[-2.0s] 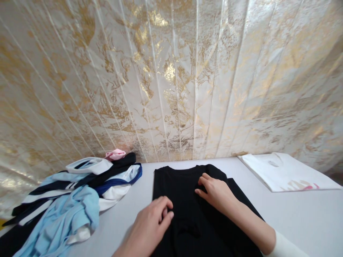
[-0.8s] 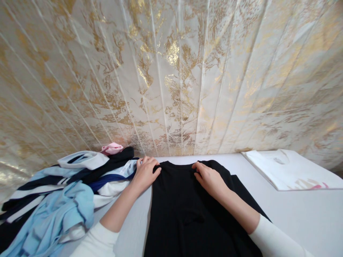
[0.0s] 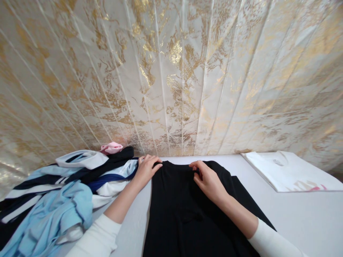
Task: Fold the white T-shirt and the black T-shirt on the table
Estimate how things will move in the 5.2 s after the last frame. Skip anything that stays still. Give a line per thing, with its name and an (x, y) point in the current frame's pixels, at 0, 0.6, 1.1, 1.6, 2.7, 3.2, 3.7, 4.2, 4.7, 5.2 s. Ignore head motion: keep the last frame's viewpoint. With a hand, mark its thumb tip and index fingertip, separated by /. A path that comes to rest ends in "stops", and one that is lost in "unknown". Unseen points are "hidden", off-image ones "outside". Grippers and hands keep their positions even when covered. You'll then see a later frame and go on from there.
black T-shirt: (186, 212) (191, 213) (199, 216) (199, 216) (202, 237) (202, 193) (198, 199) (197, 197) (197, 213) (198, 208)
left hand: (161, 163)/(161, 164) (166, 164)/(171, 160) (168, 195)/(177, 186) (179, 234)/(185, 224) (176, 230)/(184, 221) outside/(181, 238) outside/(181, 237) outside/(180, 226) (180, 245)/(183, 224) (179, 220)/(192, 196)
right hand: (198, 175)/(190, 168) (213, 181)/(200, 175) (198, 237)/(195, 237) (209, 186)/(201, 185) (200, 217)/(192, 211) (191, 217)/(184, 217) (188, 224)/(182, 224) (187, 228)/(184, 237) (195, 181)/(184, 177) (182, 163)/(181, 165)

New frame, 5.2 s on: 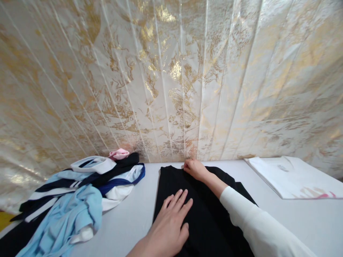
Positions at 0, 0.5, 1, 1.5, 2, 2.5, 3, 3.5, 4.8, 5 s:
black T-shirt: (201, 214) (209, 215) (201, 239) (204, 241) (212, 225) (217, 225) (195, 237) (192, 220) outside outside
left hand: (182, 226)/(194, 202) (181, 228)/(198, 209) (184, 230)/(197, 213) (195, 236)/(208, 219) (202, 199)/(206, 194) (210, 187)/(213, 192) (124, 189)/(126, 194) (168, 199)/(166, 190) (169, 250)/(194, 232) outside/(194, 237)
right hand: (185, 169)/(184, 171) (238, 188)/(237, 185) (191, 177)/(192, 173) (191, 194)/(191, 180) (255, 198)/(249, 187) (253, 198)/(248, 186) (199, 199)/(193, 176) (210, 175)/(199, 167) unknown

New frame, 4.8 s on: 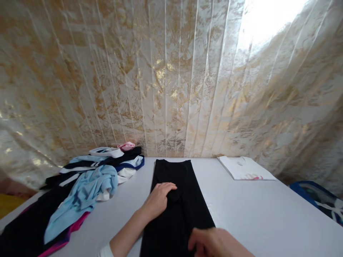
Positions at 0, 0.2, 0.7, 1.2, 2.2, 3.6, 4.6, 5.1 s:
black T-shirt: (178, 211) (179, 211) (176, 205) (177, 203) (183, 202) (188, 199) (184, 230) (184, 230)
left hand: (163, 198)/(178, 190) (167, 201)/(178, 192) (173, 190)/(175, 189) (171, 197)/(180, 193) (174, 200)/(180, 188) (178, 198)/(181, 190) (171, 215)/(177, 197) unknown

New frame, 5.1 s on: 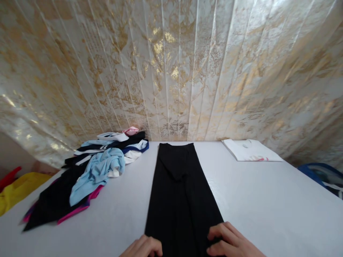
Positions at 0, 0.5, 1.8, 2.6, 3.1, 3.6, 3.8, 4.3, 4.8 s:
black T-shirt: (180, 200) (180, 200) (180, 200) (180, 200) (180, 200) (178, 169) (177, 173) (176, 177) (181, 181)

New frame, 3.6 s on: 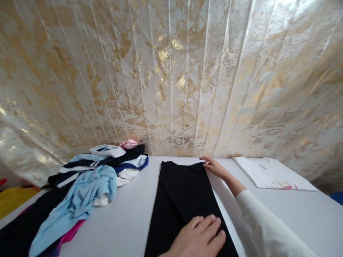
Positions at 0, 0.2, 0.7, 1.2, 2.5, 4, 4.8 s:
black T-shirt: (185, 206) (182, 209) (181, 212) (187, 215) (189, 197) (185, 229) (185, 229)
left hand: outside/(226, 227) (243, 253)/(221, 210) (237, 244)/(221, 209) (180, 191)/(176, 176) (192, 171)/(195, 169) (186, 206)/(189, 189) (167, 211)/(172, 209)
right hand: (204, 166)/(199, 161) (196, 162)/(196, 160) (200, 166)/(195, 160) (189, 185)/(190, 174) (197, 159)/(195, 162) (187, 185)/(182, 173) (193, 214)/(179, 197)

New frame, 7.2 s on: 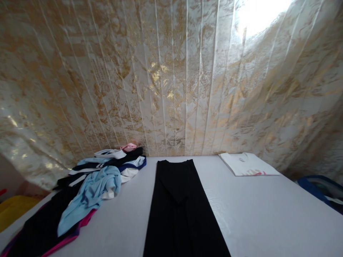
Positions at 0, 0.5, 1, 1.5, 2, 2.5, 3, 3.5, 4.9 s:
black T-shirt: (181, 212) (180, 194) (180, 182) (180, 184) (180, 182) (183, 181) (184, 184) (176, 185) (173, 179)

